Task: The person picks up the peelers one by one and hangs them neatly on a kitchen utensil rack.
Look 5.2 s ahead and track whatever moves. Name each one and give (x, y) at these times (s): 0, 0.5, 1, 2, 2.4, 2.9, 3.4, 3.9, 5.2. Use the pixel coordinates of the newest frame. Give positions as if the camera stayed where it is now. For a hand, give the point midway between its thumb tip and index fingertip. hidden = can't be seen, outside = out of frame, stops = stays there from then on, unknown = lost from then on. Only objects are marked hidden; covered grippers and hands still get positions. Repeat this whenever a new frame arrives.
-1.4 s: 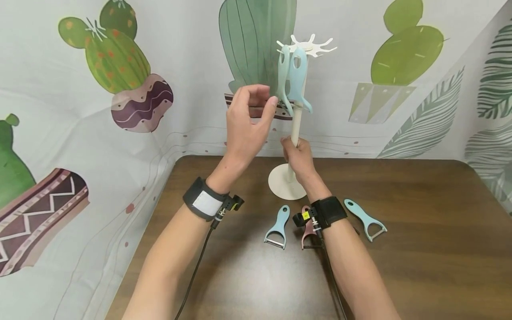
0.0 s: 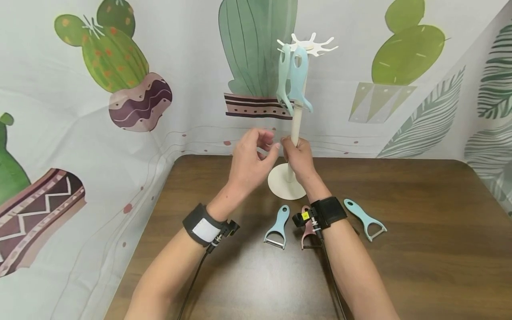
left hand: (271, 141) (276, 158) (278, 174) (282, 201) (282, 209) stops

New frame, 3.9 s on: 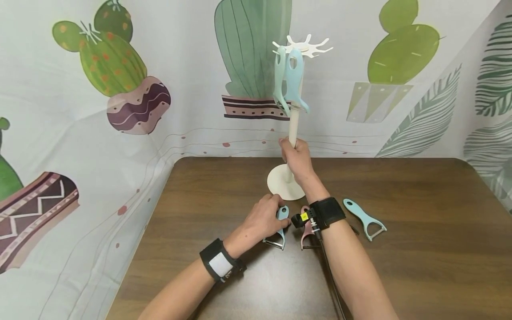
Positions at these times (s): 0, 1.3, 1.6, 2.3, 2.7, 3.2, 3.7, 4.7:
light blue peeler: (280, 228) (280, 226) (278, 222) (272, 204) (269, 192) (263, 179) (259, 169) (255, 153)
left hand: (282, 213) (282, 210) (280, 208) (273, 191) (270, 180) (264, 169) (259, 160) (254, 143)

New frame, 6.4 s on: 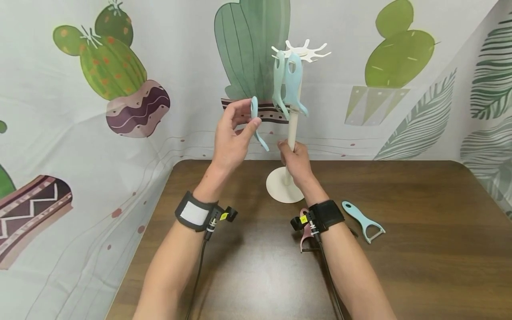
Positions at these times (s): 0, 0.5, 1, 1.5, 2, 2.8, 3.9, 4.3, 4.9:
light blue peeler: (257, 123) (257, 115) (256, 105) (255, 95) (257, 89) (262, 78) (267, 73) (268, 74) (271, 76)
left hand: (253, 111) (253, 102) (252, 93) (251, 83) (253, 76) (259, 64) (265, 59) (267, 60) (270, 62)

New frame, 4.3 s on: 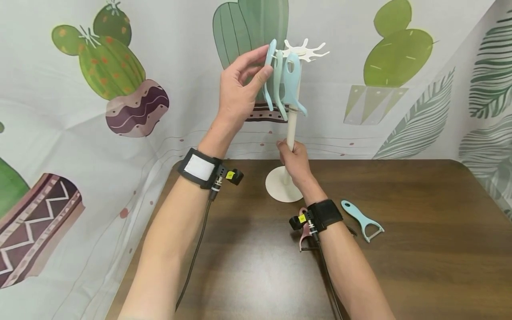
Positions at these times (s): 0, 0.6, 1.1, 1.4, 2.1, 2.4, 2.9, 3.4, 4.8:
left hand: (266, 60) (269, 62) (267, 65) (263, 68) (253, 80) (249, 87) (249, 105) (257, 126) (286, 166)

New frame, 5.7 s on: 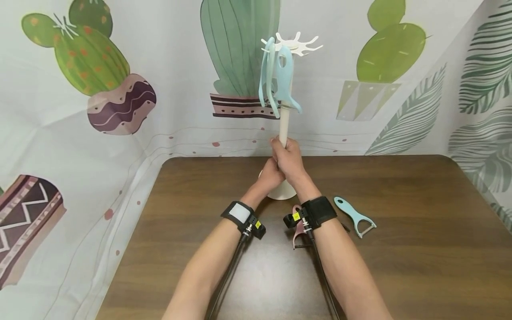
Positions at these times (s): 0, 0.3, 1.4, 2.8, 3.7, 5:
right hand: (271, 147) (271, 147) (272, 147) (272, 141) (288, 156) (316, 184)

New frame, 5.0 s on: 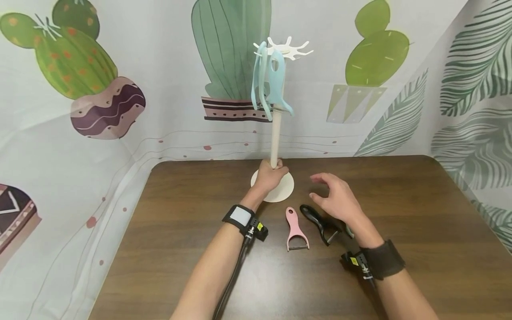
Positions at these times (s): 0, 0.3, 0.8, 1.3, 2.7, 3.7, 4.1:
light blue peeler: (350, 231) (350, 231) (350, 231) (345, 219) (345, 217) (337, 200) (334, 193)
right hand: (308, 185) (318, 190) (329, 196) (335, 203) (338, 213) (333, 196) (329, 189)

